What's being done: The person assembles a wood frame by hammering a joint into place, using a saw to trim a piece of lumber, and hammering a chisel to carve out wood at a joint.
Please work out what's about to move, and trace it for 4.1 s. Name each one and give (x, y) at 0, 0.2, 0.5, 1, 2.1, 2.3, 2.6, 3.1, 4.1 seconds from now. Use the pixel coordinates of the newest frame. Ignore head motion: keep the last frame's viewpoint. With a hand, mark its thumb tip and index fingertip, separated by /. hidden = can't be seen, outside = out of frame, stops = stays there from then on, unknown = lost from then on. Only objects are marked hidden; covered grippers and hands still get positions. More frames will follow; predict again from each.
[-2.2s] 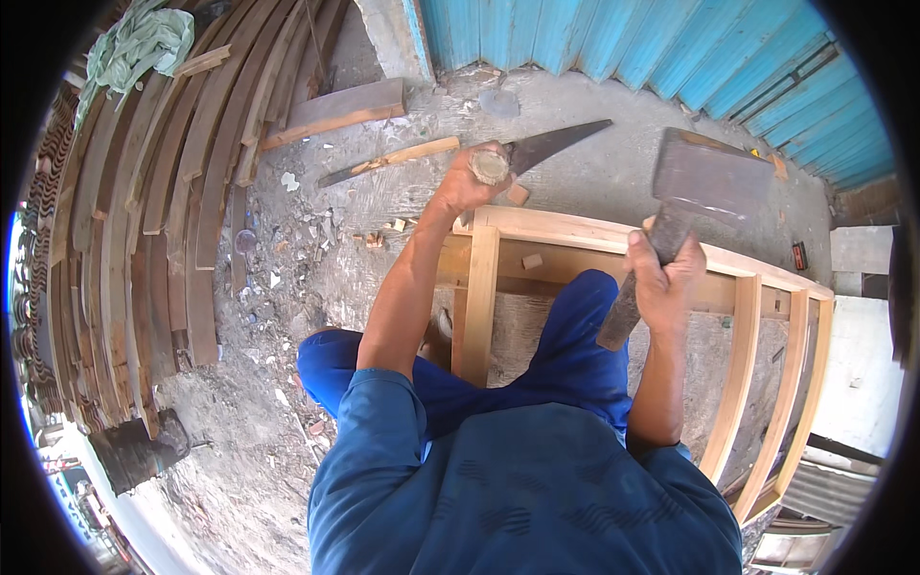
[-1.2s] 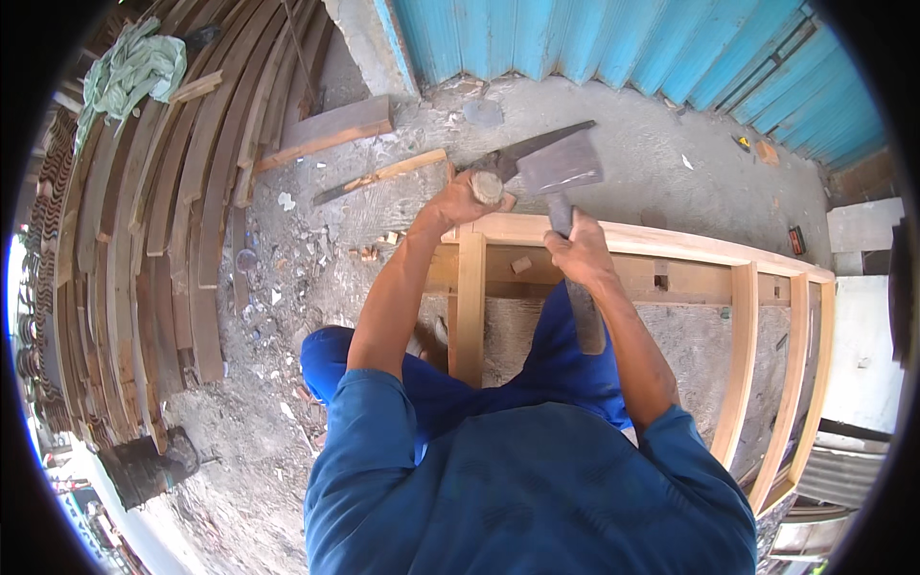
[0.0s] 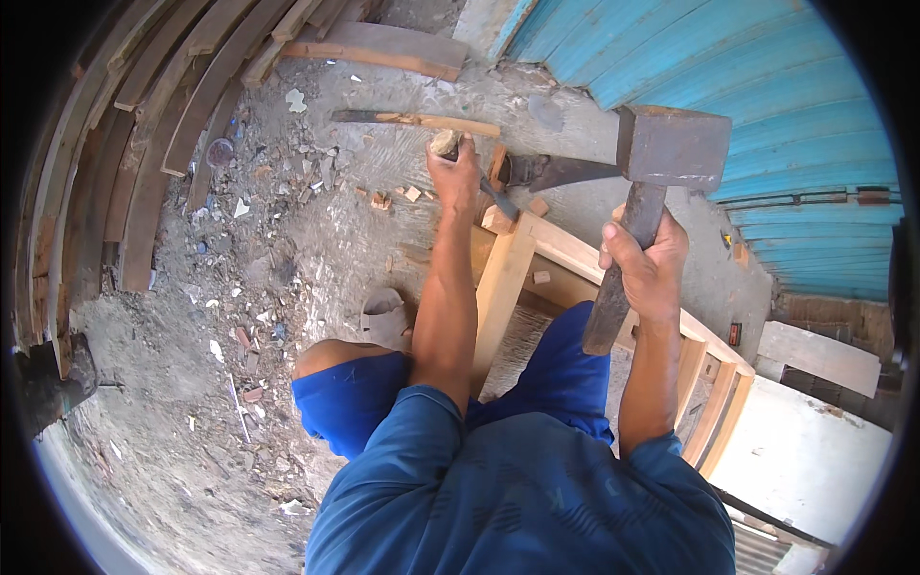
wooden mallet with block head: (655, 187) (554, 130) (529, 185) (617, 339) (608, 251) (604, 239) (625, 249) stops
chisel with wooden handle: (471, 174) (479, 166) (481, 178) (648, 291) (607, 235) (600, 219) stops
hand saw with dark handle: (561, 172) (561, 172) (561, 172) (561, 172) (561, 172) (561, 172) (561, 172) (589, 169) (650, 206)
left hand: (470, 133)/(460, 136) (486, 137)/(470, 130) (507, 140)/(496, 133) (635, 328)/(659, 321) (518, 274)/(504, 241) (516, 274)/(502, 243) (520, 271)/(507, 240) (516, 271)/(501, 242) (513, 275)/(506, 243)
right hand: (607, 224)/(617, 217) (558, 182)/(574, 169) (527, 226)/(533, 208) (642, 286)/(628, 269) (619, 238)/(618, 251) (612, 219)/(625, 223) (511, 190)/(514, 184) (555, 186)/(554, 189) (628, 212)/(624, 214)

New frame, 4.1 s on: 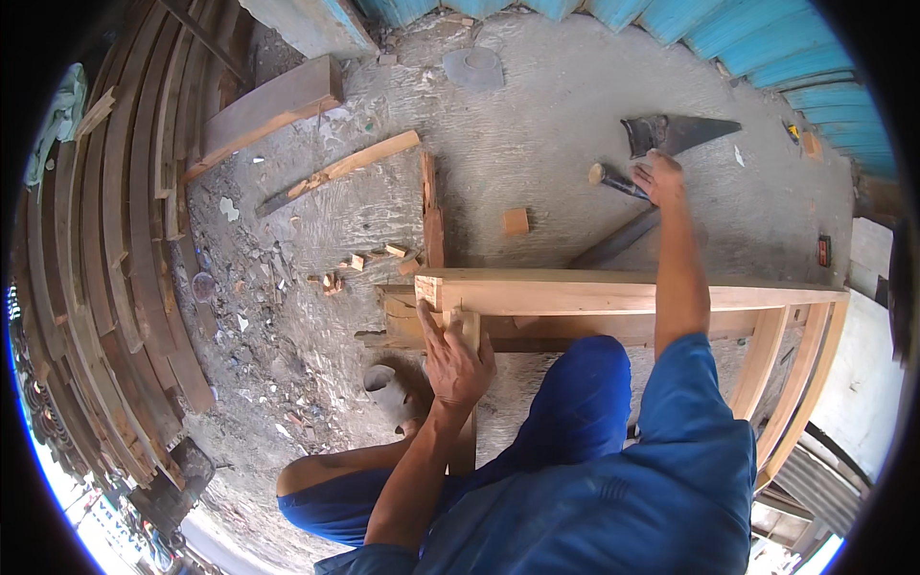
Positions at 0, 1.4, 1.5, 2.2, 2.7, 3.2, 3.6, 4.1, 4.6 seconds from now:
left hand: (482, 337)/(452, 313) (471, 327)/(436, 295) (455, 340)/(416, 318) (475, 394)/(440, 384) (456, 426)/(429, 402) (385, 549)/(387, 536) outside/(420, 571) outside outside/(340, 568)
right hand: (649, 154)/(646, 154) (635, 237)/(644, 228) (634, 234)/(643, 226) (641, 250)/(647, 238) (559, 461)/(574, 438) (603, 541)/(606, 534) (688, 467)/(695, 464) (561, 508)/(567, 503) (477, 553)/(501, 540)

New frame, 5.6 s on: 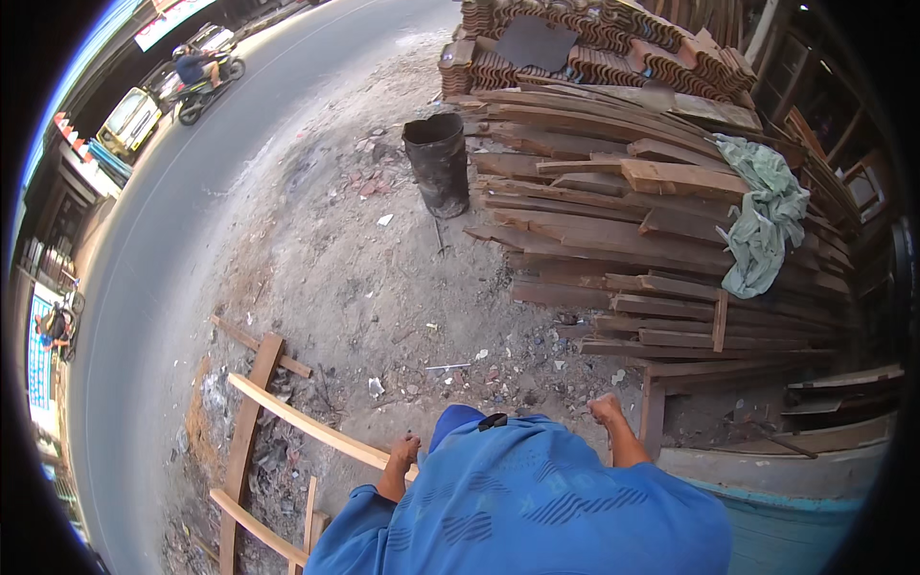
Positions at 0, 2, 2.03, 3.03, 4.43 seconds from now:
left hand: (415, 440)/(416, 439) (278, 303)/(281, 308) (269, 296)/(271, 301) (287, 196)/(288, 202) (356, 89)/(355, 93)
right hand: (582, 403)/(586, 410) (385, 219)/(398, 228) (380, 217)/(394, 229) (347, 142)/(353, 145) (426, 71)/(430, 72)

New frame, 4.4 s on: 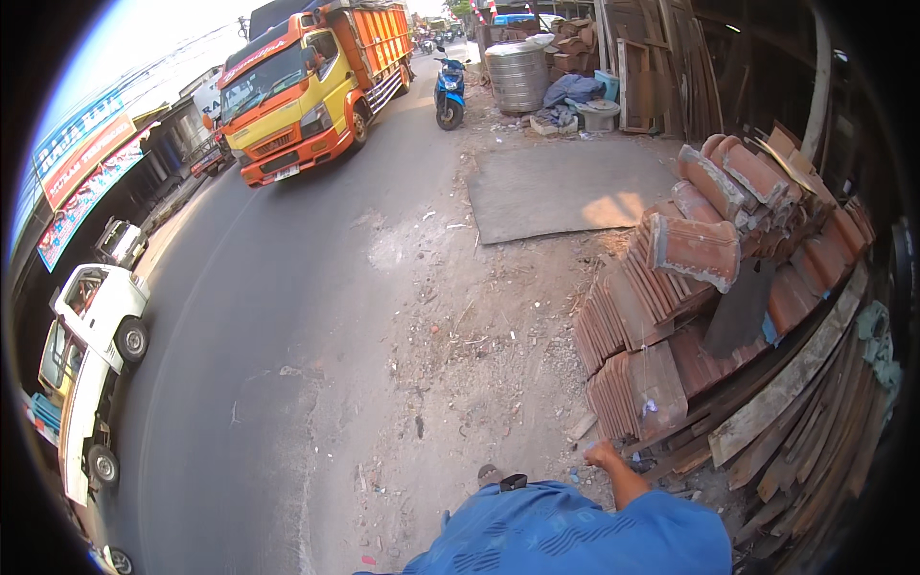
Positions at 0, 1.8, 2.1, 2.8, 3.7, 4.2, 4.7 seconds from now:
left hand: (448, 536)/(448, 541) (467, 212)/(464, 217) (462, 238)/(460, 241) (516, 164)/(513, 168) (546, 172)/(543, 174) (588, 159)/(587, 162) (588, 163)/(586, 165)
right hand: (585, 457)/(590, 455) (543, 262)/(542, 265) (552, 201)/(551, 202) (573, 212)/(573, 213) (607, 190)/(608, 192) (628, 192)/(629, 192) (642, 179)/(641, 179)

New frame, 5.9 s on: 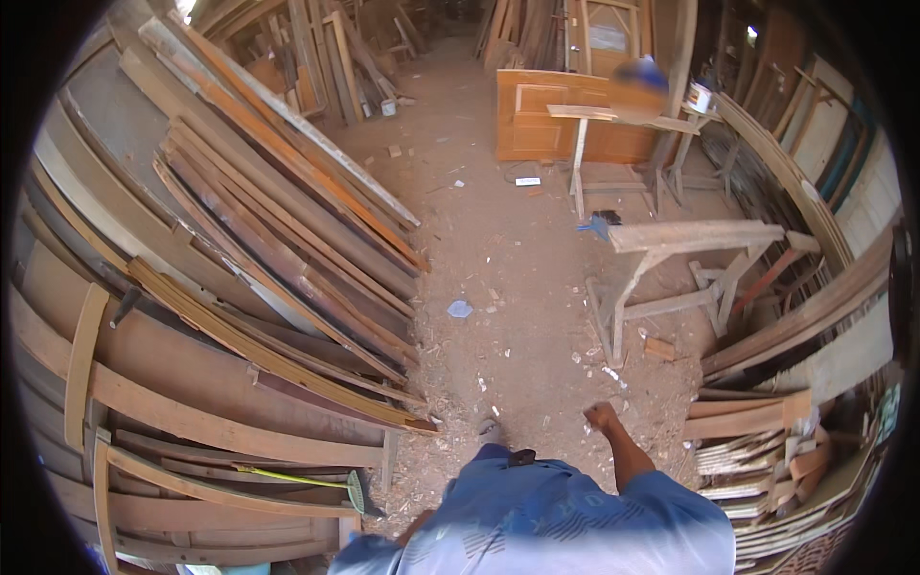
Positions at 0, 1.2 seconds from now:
left hand: (450, 494)/(448, 494) (446, 280)/(444, 284)
right hand: (591, 415)/(598, 420) (547, 236)/(549, 239)

